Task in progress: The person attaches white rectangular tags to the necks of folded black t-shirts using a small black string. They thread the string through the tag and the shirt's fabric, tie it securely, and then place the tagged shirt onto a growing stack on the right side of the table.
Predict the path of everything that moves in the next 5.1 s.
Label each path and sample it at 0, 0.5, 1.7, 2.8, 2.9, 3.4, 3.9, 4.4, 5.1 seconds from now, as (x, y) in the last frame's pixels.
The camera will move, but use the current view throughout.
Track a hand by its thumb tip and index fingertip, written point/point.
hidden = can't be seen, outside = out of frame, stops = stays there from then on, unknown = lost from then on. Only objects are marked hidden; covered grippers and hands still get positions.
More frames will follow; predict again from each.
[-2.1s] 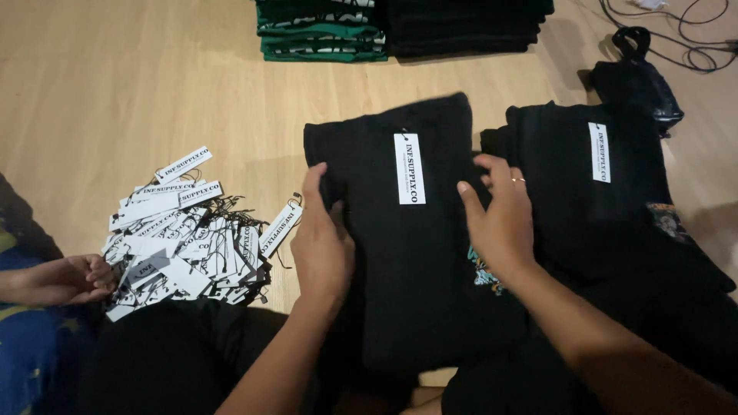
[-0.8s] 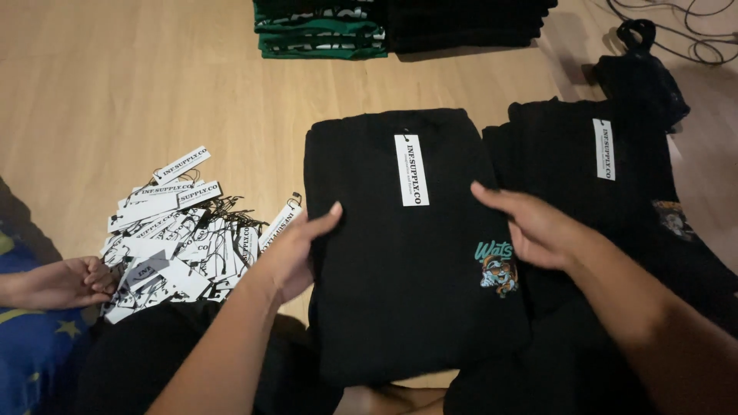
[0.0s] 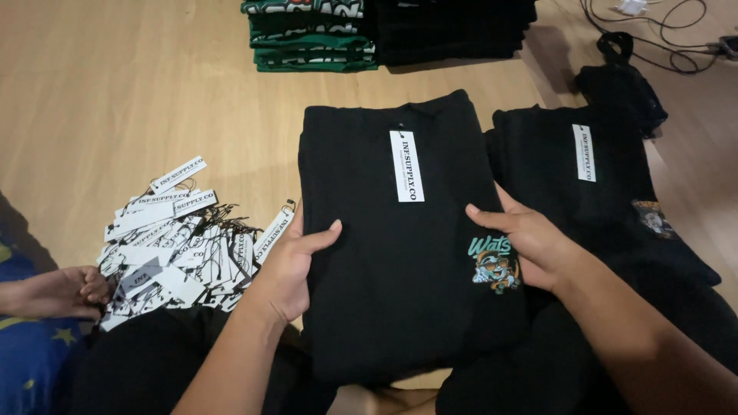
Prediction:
folded black t-shirt with Wats print: (409, 236) (520, 180) (611, 182) (594, 188) stops
white rectangular tag with black string: (273, 234) (273, 234) (273, 234) (273, 234) (273, 234) (273, 234) (273, 234) (273, 234) (307, 210)
left hand: (344, 223)/(326, 183) (445, 150)/(426, 105) (577, 181)/(514, 168) (627, 266)/(566, 180) (615, 266)/(565, 183) (556, 265)/(534, 206) (402, 235)/(384, 198) (320, 215)/(314, 216) (292, 237)/(291, 227)
right hand: (473, 214)/(475, 179) (591, 161)/(577, 136) (665, 168)/(673, 200) (579, 216)/(626, 164) (568, 222)/(610, 168) (559, 226)/(612, 181) (413, 228)/(420, 186) (397, 234)/(389, 203) (387, 233)/(379, 198)

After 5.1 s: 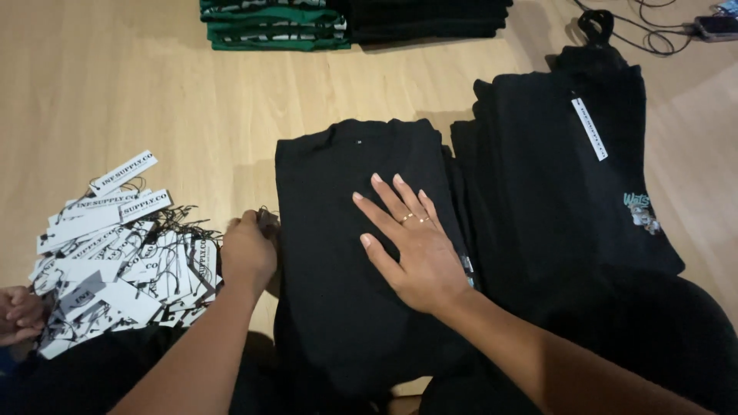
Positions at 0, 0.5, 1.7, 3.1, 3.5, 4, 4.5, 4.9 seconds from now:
white rectangular tag with black string: (286, 214) (306, 192) (372, 269) (349, 249) (334, 236) (302, 254) (286, 251) (339, 239)
left hand: (261, 238)/(260, 225) (317, 168)/(315, 142) (400, 225)/(409, 226) (352, 237)/(337, 196) (333, 232)/(328, 219) (403, 181)/(402, 175) (362, 171)/(362, 170) (349, 154)/(352, 155)
right hand: (363, 240)/(354, 200) (365, 238)/(354, 201) (408, 195)/(379, 191) (447, 172)/(446, 155) (464, 163)/(460, 148) (402, 176)/(396, 172) (395, 168)/(388, 170) (382, 186)/(378, 152)

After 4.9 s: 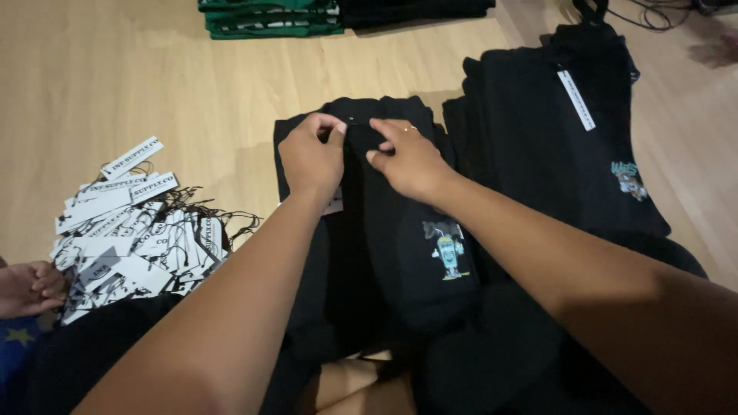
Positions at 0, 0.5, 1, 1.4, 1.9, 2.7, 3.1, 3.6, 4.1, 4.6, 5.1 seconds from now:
white rectangular tag with black string: (332, 205) (333, 203) (333, 204) (335, 203) (336, 204) (338, 201) (337, 194) (348, 192) stops
left hand: (341, 126)/(344, 128) (337, 120)/(341, 124) (327, 126)/(334, 129) (334, 124)/(337, 126) (345, 120)/(346, 122) (348, 120)/(345, 119) (340, 115)/(339, 113) (337, 116)/(337, 120) (340, 116)/(338, 121) (342, 120)/(339, 128) (337, 118)/(320, 111)

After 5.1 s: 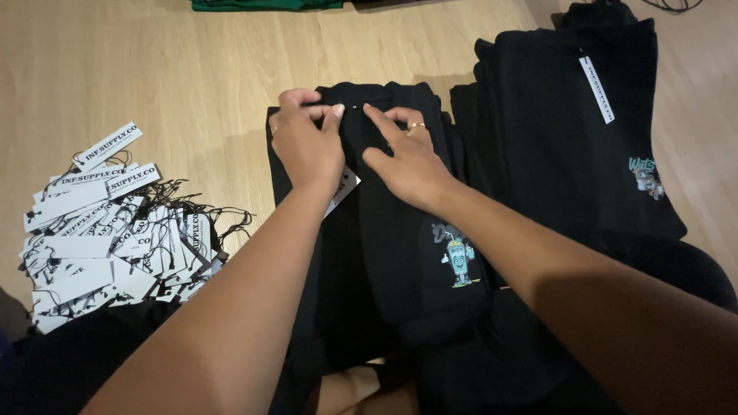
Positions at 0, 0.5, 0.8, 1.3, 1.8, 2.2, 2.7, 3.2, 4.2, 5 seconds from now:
left hand: (337, 108)/(318, 101) (342, 107)/(314, 104) (342, 105)/(343, 101) (339, 110)/(348, 109) (338, 112)/(321, 98) (337, 113)/(324, 96) (336, 110)/(324, 97) (336, 110)/(323, 97) (339, 110)/(326, 100) (349, 107)/(340, 99)

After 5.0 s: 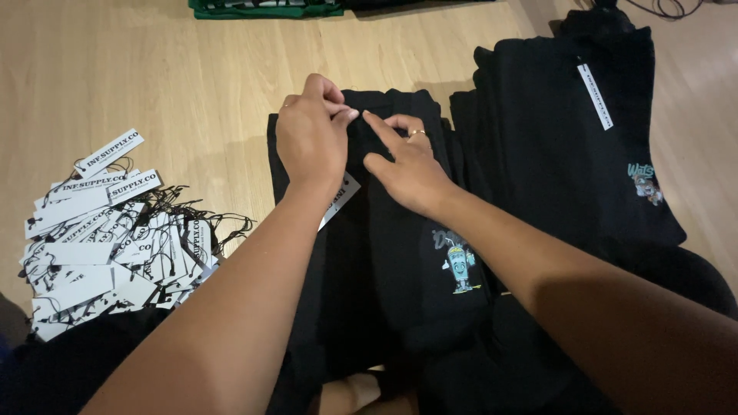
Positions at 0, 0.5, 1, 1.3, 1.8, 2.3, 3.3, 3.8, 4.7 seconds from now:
left hand: (349, 114)/(340, 106) (344, 112)/(341, 106) (353, 112)/(349, 113) (351, 112)/(352, 115) (347, 113)/(352, 113) (341, 117)/(345, 120) (345, 120)/(354, 122) stops
right hand: (372, 161)/(369, 118) (371, 155)/(368, 112) (370, 164)/(368, 118) (370, 162)/(366, 116) (371, 159)/(368, 112) (373, 160)/(366, 113) (372, 131)/(364, 113) (357, 120)/(357, 112) (372, 118)/(364, 121)

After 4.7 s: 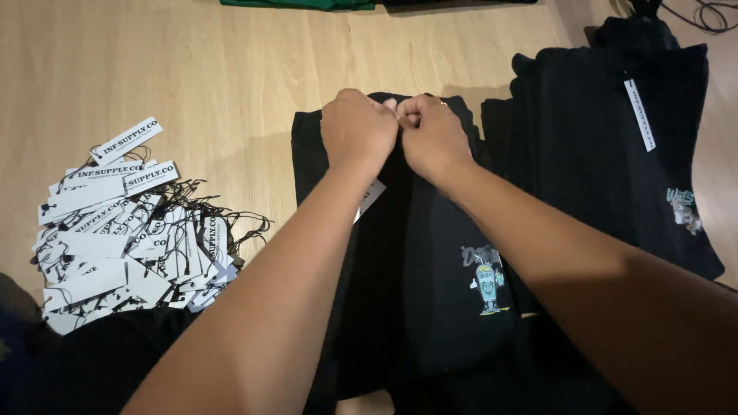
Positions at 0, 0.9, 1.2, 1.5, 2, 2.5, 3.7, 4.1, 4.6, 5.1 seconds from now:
left hand: (388, 105)/(381, 120) (381, 110)/(383, 118) (382, 116)/(381, 124) (385, 119)/(380, 122) (370, 108)/(374, 111) (374, 110)/(376, 111) (373, 117)/(379, 121) (378, 112)/(381, 117) stops

